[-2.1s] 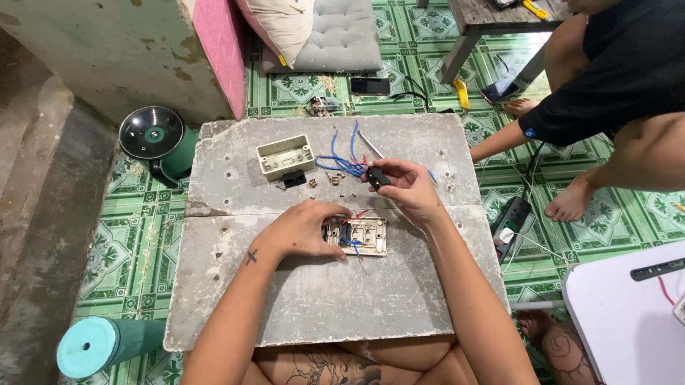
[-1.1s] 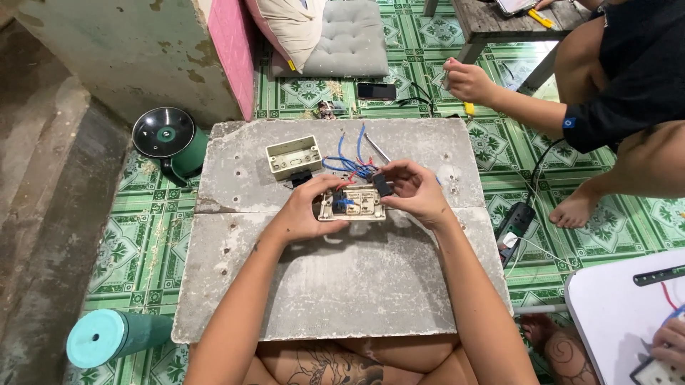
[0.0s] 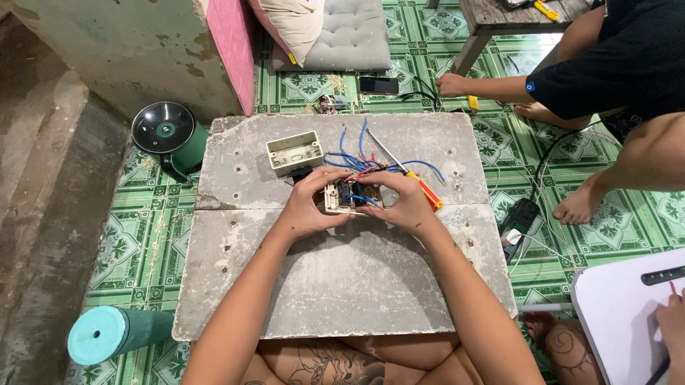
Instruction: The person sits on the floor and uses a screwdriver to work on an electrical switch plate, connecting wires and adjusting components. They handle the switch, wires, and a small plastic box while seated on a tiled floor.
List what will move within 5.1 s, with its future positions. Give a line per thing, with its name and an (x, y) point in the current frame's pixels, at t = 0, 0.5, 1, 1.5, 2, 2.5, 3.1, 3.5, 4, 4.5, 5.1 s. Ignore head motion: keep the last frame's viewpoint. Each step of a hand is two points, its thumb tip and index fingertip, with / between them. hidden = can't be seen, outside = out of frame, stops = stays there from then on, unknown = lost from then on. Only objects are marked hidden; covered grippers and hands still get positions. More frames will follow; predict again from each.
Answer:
cream switch plate with wires: (353, 198) (355, 202) (357, 202) (354, 203) (354, 209) (356, 223) (354, 230) stops
small black switch module: (362, 194) (360, 198) (359, 197) (356, 198) (357, 206) (357, 220) (356, 226) stops
left hand: (353, 216)/(351, 171) (354, 223)/(353, 178) (353, 221)/(352, 179) (350, 220)/(349, 179) (350, 230)/(352, 192) (347, 249)/(353, 209) (319, 180)/(317, 183) (313, 189)/(311, 191) (334, 197)/(336, 197) (341, 204)/(343, 204) (336, 207)/(339, 206)
right hand: (358, 209)/(357, 180) (356, 213)/(356, 184) (356, 213)/(358, 182) (362, 215)/(356, 184) (369, 216)/(361, 191) (387, 186)/(383, 184) (369, 198)/(366, 191) (366, 206)/(362, 198) (366, 198)/(359, 186) (366, 196)/(363, 190) (366, 187)/(365, 179)

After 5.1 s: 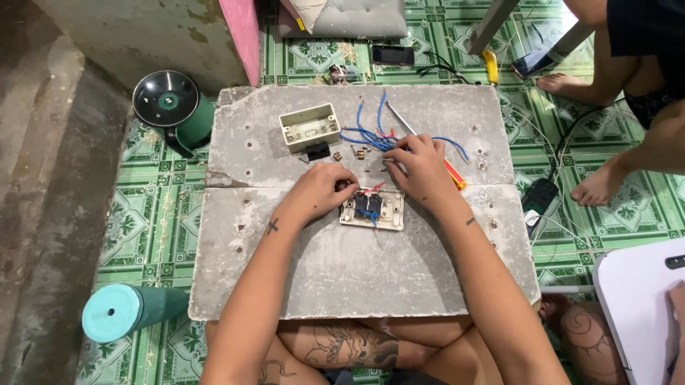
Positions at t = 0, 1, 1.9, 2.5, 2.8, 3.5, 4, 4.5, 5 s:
red and yellow screwdriver: (420, 139) (420, 139) (426, 145) (449, 132) (453, 130) stops
left hand: (356, 187)/(358, 186) (357, 189)/(358, 188) (332, 145)/(334, 153) (245, 124)/(272, 135) (251, 125)/(268, 137) (289, 132)/(300, 143) (332, 150)/(335, 150) (346, 161)/(350, 161) (343, 158)/(348, 158)
right hand: (387, 166)/(386, 158) (380, 163)/(381, 158) (434, 165)/(433, 144) (455, 147)/(455, 135) (433, 148)/(434, 131) (419, 145)/(421, 128) (405, 162)/(405, 146) (404, 161)/(400, 153) (399, 160)/(400, 160)

